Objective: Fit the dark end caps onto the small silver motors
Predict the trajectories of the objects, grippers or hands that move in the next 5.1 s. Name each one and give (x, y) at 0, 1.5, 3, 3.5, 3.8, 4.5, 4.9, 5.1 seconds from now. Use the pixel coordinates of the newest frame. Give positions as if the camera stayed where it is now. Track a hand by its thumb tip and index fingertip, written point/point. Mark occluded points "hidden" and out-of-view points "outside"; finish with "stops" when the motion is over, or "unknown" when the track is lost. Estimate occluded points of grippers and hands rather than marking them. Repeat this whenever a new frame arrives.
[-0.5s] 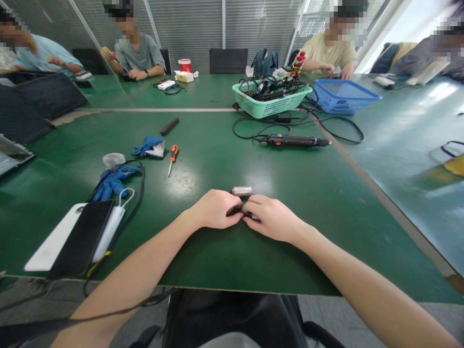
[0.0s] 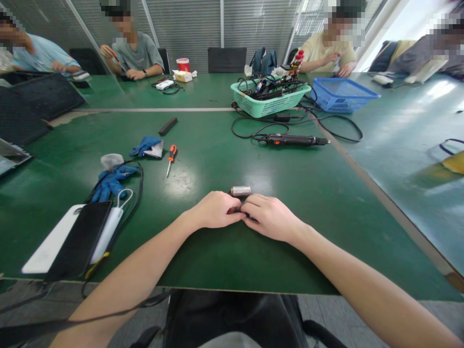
small silver motor with dark end cap: (247, 214) (251, 209) (269, 196) (343, 191) (341, 191) (337, 189) stops
left hand: (243, 216)/(235, 216) (241, 212)/(237, 209) (238, 206)/(238, 206) (236, 204)/(236, 205) (236, 204)/(236, 205) (230, 196)/(228, 199) (228, 195)/(232, 190) (231, 198)/(235, 195)
right hand: (245, 216)/(246, 216) (248, 213)/(246, 207) (267, 199)/(266, 196) (330, 182)/(336, 183) unknown

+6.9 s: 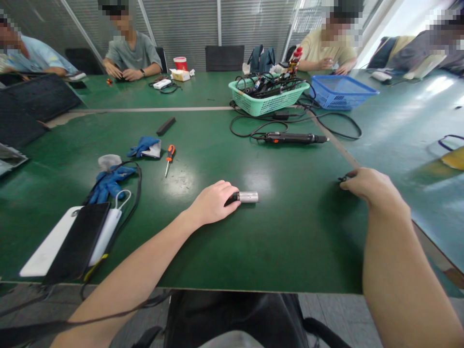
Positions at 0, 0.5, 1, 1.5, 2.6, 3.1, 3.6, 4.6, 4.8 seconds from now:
right hand: (340, 184)/(343, 180) (310, 162)/(311, 158) (240, 203)/(234, 195) (245, 206)/(239, 203) stops

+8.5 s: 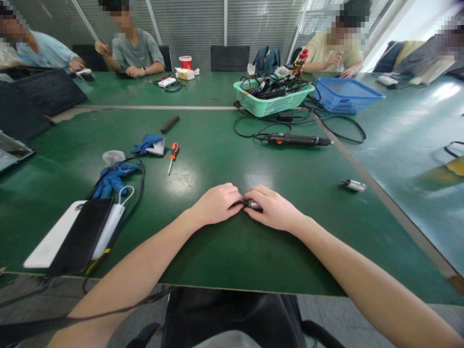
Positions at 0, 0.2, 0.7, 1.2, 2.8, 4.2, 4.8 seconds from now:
small silver motor with dark end cap: (253, 204) (253, 204) (252, 204) (252, 204) (326, 170) hidden (259, 187)
left hand: (243, 206)/(241, 205) (243, 206)/(241, 205) (245, 205)/(241, 205) (244, 205)/(242, 205) (243, 203)/(240, 204) (240, 202)/(239, 205) (237, 197)/(238, 195)
right hand: (248, 209)/(245, 204) (248, 208)/(245, 204) (248, 208)/(245, 204) (247, 207)/(244, 204) (320, 171)/(323, 172) unknown

